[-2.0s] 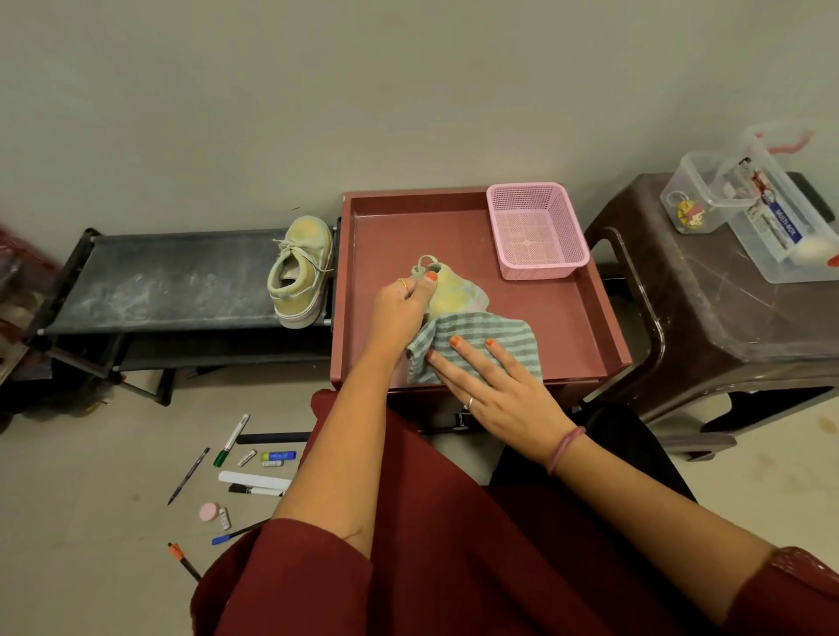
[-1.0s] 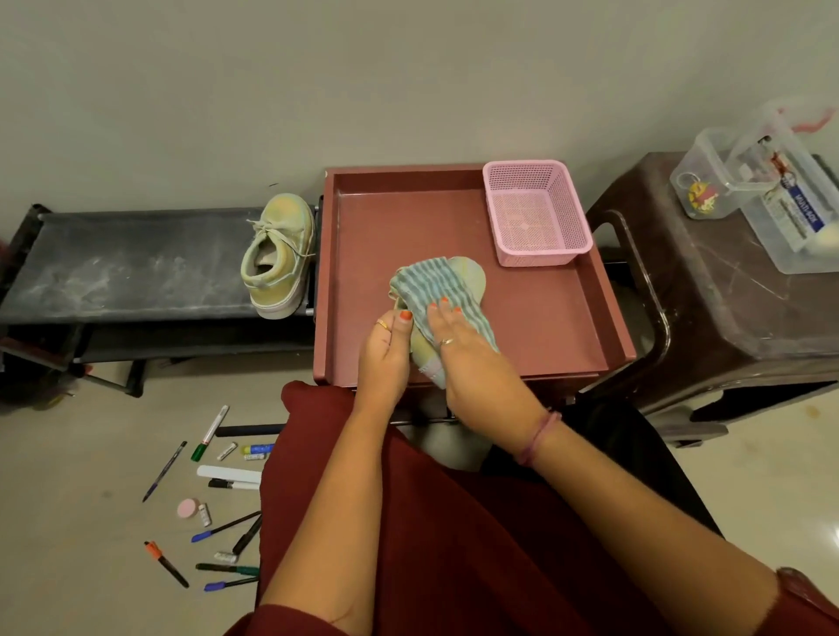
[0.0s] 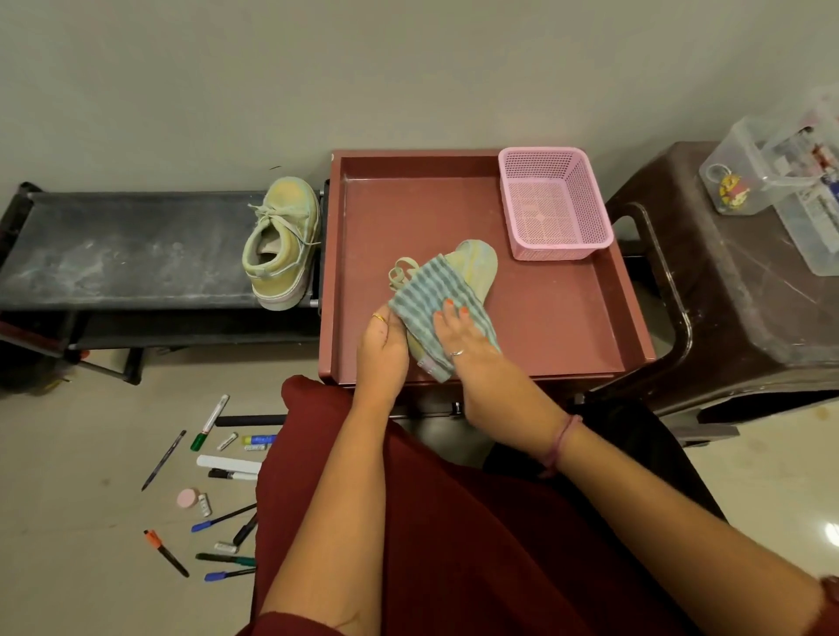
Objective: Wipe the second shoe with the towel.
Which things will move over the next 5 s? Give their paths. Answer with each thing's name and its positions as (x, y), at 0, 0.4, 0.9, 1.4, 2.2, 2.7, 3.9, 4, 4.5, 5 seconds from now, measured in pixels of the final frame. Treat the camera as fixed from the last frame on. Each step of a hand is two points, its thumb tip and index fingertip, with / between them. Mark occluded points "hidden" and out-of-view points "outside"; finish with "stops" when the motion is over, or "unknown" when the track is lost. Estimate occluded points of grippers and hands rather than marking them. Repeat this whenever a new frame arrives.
yellow-green sneaker: (448, 306) (448, 301) (451, 308) (455, 288) (459, 290) (466, 286) (466, 287) (465, 284) (457, 298) (452, 301)
blue-green checked towel: (440, 307) (438, 305) (466, 269) (460, 315) (444, 293) (437, 307) (460, 330) (460, 324) (474, 245) (462, 273)
left hand: (398, 309)/(416, 307) (401, 310)/(414, 307) (428, 307)/(438, 311) (429, 324)/(439, 327) (427, 333)/(433, 346) (435, 337)/(436, 352) (427, 349)/(440, 334) (428, 342)/(440, 325) (436, 327)/(440, 334) (432, 325)/(437, 340)
right hand: (475, 373)/(439, 304) (475, 360)/(435, 297) (475, 331)/(475, 273) (486, 371)/(468, 307) (445, 339)/(425, 278) (456, 341)/(422, 294) (487, 366)/(455, 324) (496, 364)/(459, 316) (497, 303)/(489, 252) (491, 312)/(483, 265)

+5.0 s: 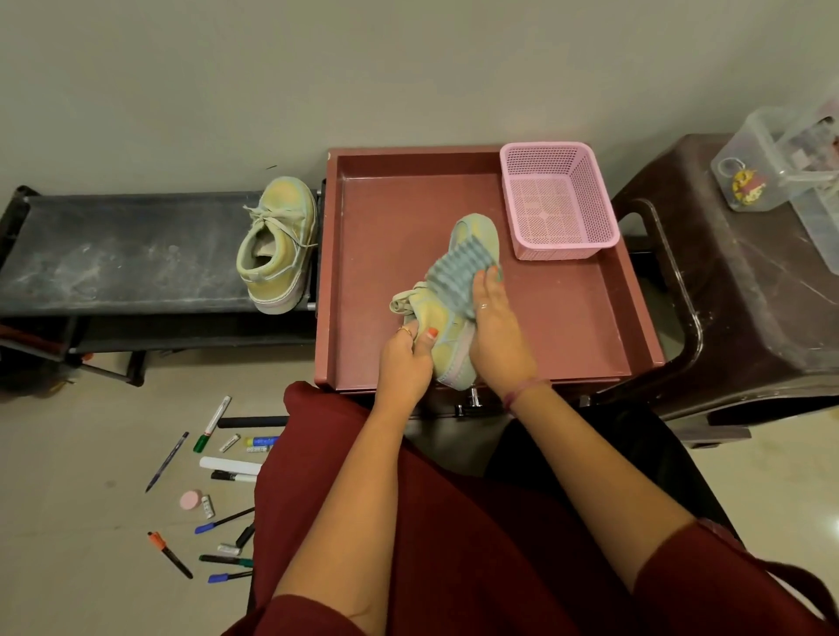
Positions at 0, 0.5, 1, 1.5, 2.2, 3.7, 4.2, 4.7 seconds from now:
yellow-green sneaker: (451, 304) (452, 299) (450, 284) (452, 293) (446, 317) (436, 302) (445, 307) (441, 307)
blue-green checked towel: (461, 275) (467, 239) (446, 342) (476, 231) (480, 283) (501, 300) (543, 276) (514, 295)
left hand: (430, 329)/(436, 345) (428, 322)/(435, 321) (418, 324)/(427, 319) (426, 319)/(430, 329) (405, 337)/(411, 330) (453, 304)/(359, 293) (444, 313)/(362, 271) (444, 315)/(364, 269)
right hand: (491, 315)/(483, 266) (489, 290)/(482, 243) (478, 396)/(458, 342) (495, 275)/(487, 227) (501, 336)/(490, 282) (512, 346)/(494, 305) (554, 293)/(549, 270) (504, 320)/(497, 321)

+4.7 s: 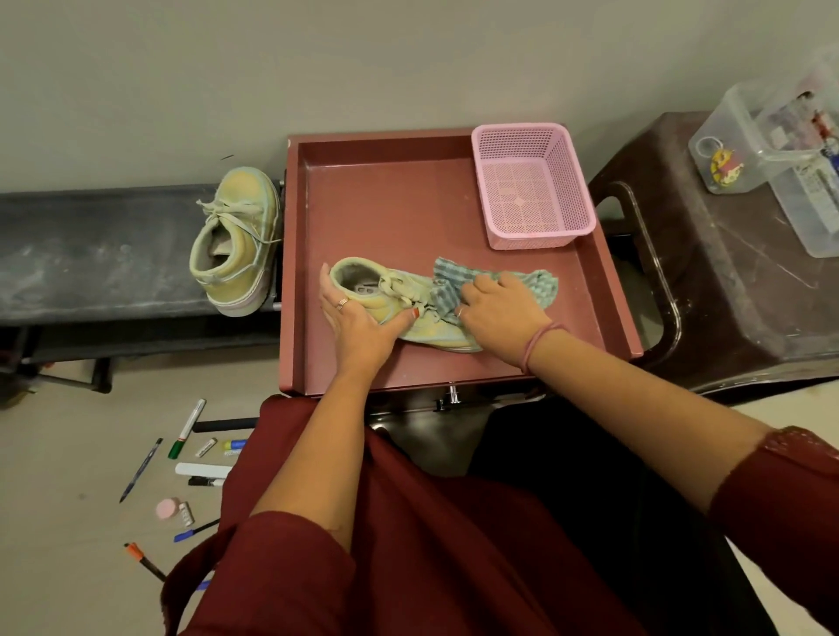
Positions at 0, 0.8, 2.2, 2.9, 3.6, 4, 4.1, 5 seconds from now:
yellow-green sneaker: (413, 304) (419, 310) (412, 313) (407, 303) (419, 309) (420, 309) (422, 308) (406, 288)
blue-green checked towel: (488, 288) (482, 307) (443, 285) (444, 313) (517, 331) (477, 366) (472, 376) (465, 323)
left hand: (415, 312)/(328, 266) (418, 315)/(330, 265) (412, 312)/(332, 264) (408, 309)/(332, 265) (419, 311)/(333, 263) (420, 311)/(334, 264) (419, 310)/(331, 263) (440, 344)/(387, 301)
right hand: (478, 316)/(472, 316) (492, 302)/(479, 299) (474, 335)/(443, 319) (469, 347)/(435, 319) (476, 378)/(523, 332) (439, 387)/(489, 343) (451, 384)/(476, 347) (475, 363)/(464, 311)

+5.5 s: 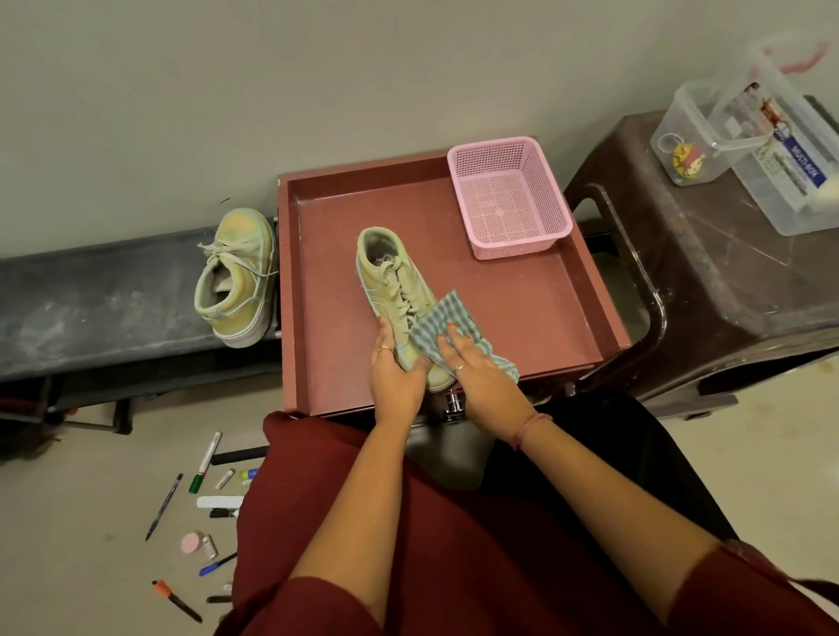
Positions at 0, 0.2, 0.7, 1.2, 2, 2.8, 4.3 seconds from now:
yellow-green sneaker: (402, 299) (404, 305) (404, 303) (411, 309) (412, 305) (394, 319) (395, 326)
blue-green checked towel: (455, 336) (443, 304) (454, 326) (438, 295) (442, 296) (407, 270) (414, 264)
left hand: (432, 356)/(384, 319) (431, 359)/(383, 316) (427, 361)/(385, 321) (425, 363)/(388, 320) (468, 377)/(393, 327) (444, 397)/(402, 352) (434, 364)/(400, 344)
right hand: (474, 382)/(443, 329) (456, 338)/(436, 290) (478, 368)/(441, 316) (447, 332)/(436, 279) (455, 323)/(438, 284) (432, 300)/(411, 256) (432, 296)/(407, 251)

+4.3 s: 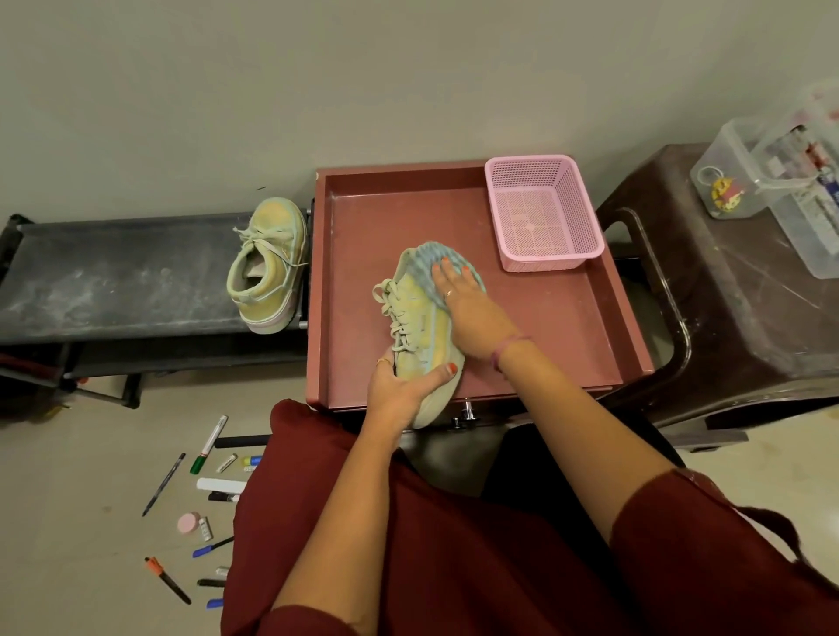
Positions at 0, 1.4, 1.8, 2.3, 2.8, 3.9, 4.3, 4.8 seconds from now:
yellow-green sneaker: (423, 328) (445, 322) (444, 333) (456, 332) (474, 340) (460, 334) (458, 329) (459, 326)
blue-green checked towel: (447, 269) (455, 339) (446, 310) (463, 340) (474, 371) (529, 316) (508, 345) (524, 298)
left hand: (460, 369)/(425, 346) (467, 386)/(440, 365) (472, 388)/(439, 363) (476, 397)/(444, 359) (479, 406)/(443, 340) (448, 391)/(408, 322) (447, 385)/(406, 325) (444, 385)/(410, 326)
right hand: (461, 303)/(441, 256) (481, 373)/(440, 347) (464, 360)/(427, 316) (493, 375)/(442, 348) (526, 405)/(473, 372) (528, 348)/(539, 295) (467, 396)/(503, 342) (525, 319)/(507, 281)

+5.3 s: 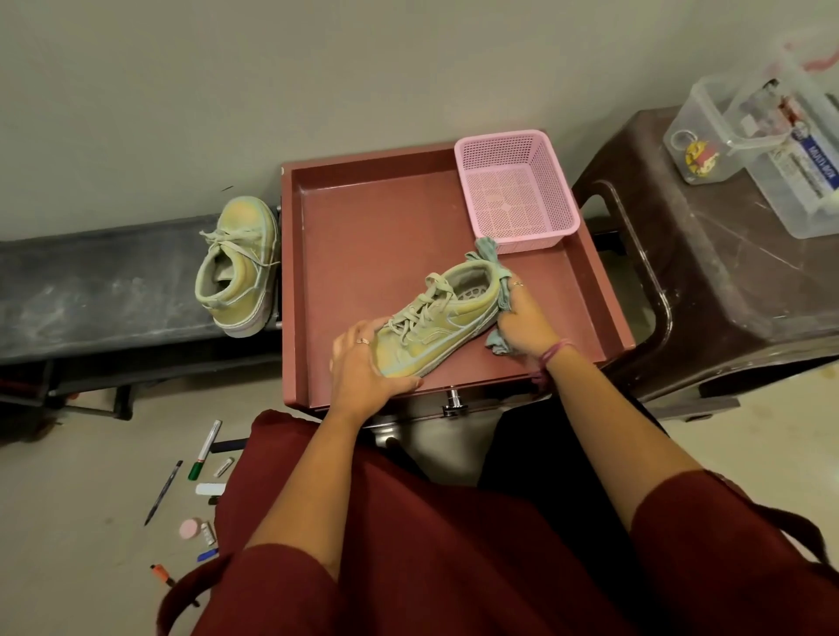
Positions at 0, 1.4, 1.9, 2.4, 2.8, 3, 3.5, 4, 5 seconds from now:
yellow-green sneaker: (437, 319) (417, 306) (423, 295) (419, 291) (406, 302) (420, 298) (423, 296) (413, 299) (398, 302)
blue-green checked towel: (496, 285) (455, 301) (474, 253) (450, 243) (424, 247) (435, 248) (448, 246) (413, 246) (408, 271)
left hand: (421, 379)/(389, 319) (435, 350)/(417, 267) (434, 357)/(399, 265) (427, 354)/(383, 266) (421, 356)/(373, 270) (426, 359)/(381, 271) (427, 359)/(384, 271) (422, 359)/(375, 274) (418, 356)/(392, 311)
right hand: (503, 316)/(485, 265) (449, 361)/(416, 318) (500, 301)/(471, 236) (506, 287)/(451, 232) (478, 277)/(399, 247) (500, 268)/(419, 243) (494, 305)/(429, 242) (493, 296)/(413, 247) (421, 310)/(376, 297)

